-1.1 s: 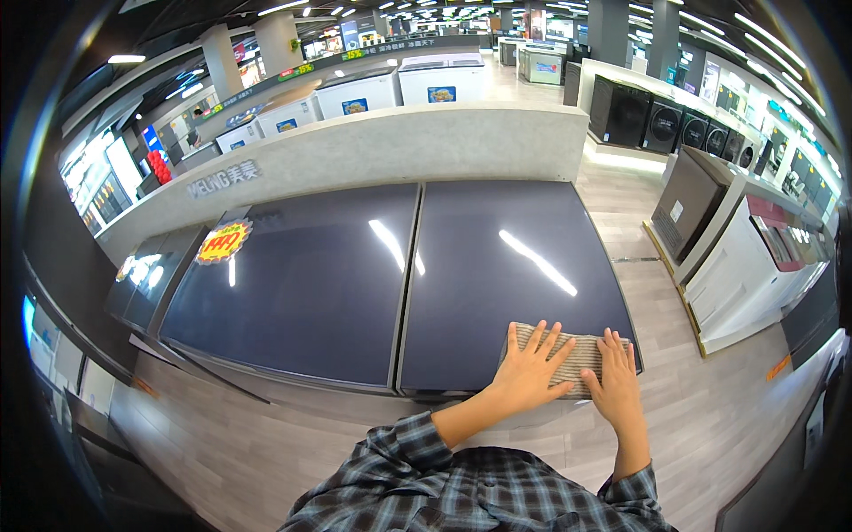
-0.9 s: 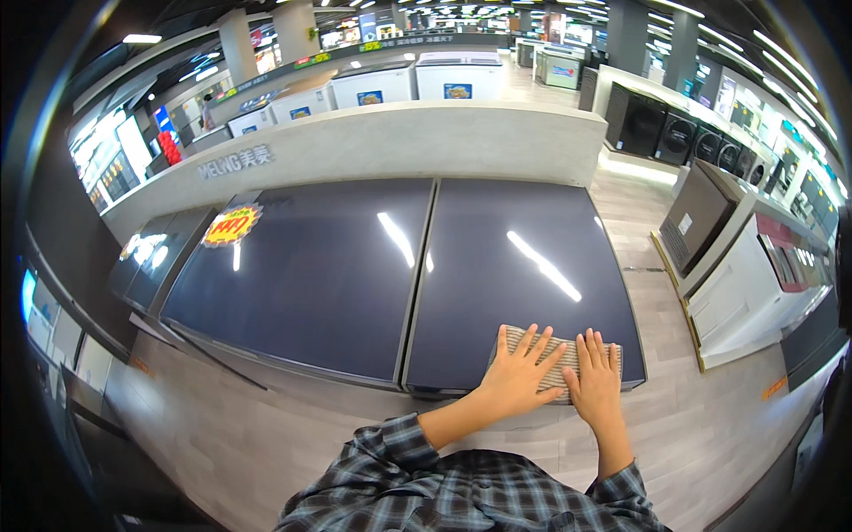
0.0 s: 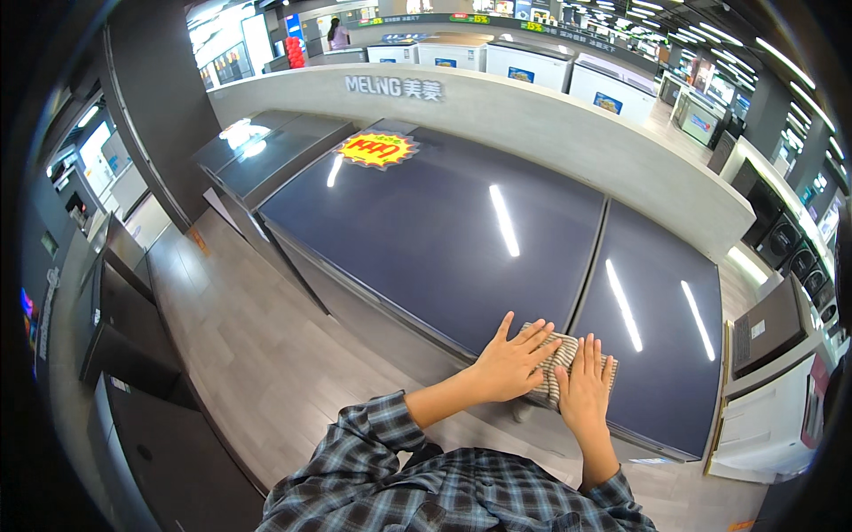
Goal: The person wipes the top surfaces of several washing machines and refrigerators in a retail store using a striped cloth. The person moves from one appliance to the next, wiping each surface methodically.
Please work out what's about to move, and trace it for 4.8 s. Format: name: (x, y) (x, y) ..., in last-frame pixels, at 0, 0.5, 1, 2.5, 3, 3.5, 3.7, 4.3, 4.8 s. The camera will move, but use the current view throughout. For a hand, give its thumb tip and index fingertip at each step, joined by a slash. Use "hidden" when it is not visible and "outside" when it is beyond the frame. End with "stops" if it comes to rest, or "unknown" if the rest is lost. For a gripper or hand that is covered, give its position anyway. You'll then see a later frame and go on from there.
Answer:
striped cloth: (560, 368) (459, 299) (381, 261) (309, 217) (289, 197) (247, 194) (246, 191) (258, 185) (296, 162)
left hand: (541, 371)/(558, 338) (463, 303)/(460, 278) (383, 256)/(381, 235) (293, 209)/(303, 206) (275, 185)/(280, 179) (234, 186)/(238, 179) (232, 184)/(233, 176) (259, 187)/(265, 172) (297, 163)/(304, 151)
right hand: (559, 368)/(586, 342) (467, 307)/(496, 285) (386, 264)/(396, 247) (309, 234)/(318, 216) (288, 217)/(298, 201) (242, 208)/(252, 192) (239, 206)/(250, 190) (254, 190)/(265, 178) (295, 163)/(307, 154)

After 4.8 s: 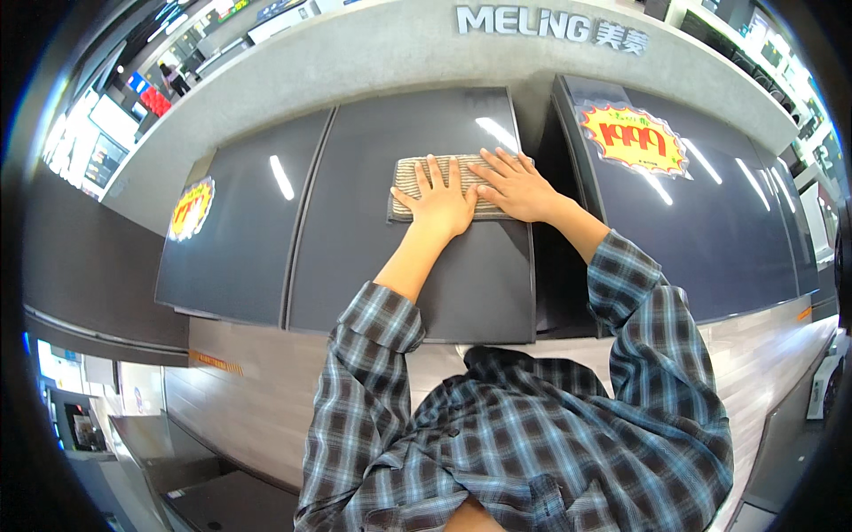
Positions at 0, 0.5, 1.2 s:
striped cloth: (461, 188) (455, 126) (453, 112)
left hand: (475, 188)/(449, 159) (471, 126)/(452, 107) (469, 111)/(451, 95)
right hand: (480, 192)/(473, 164) (477, 126)/(473, 106) (473, 110)/(472, 95)

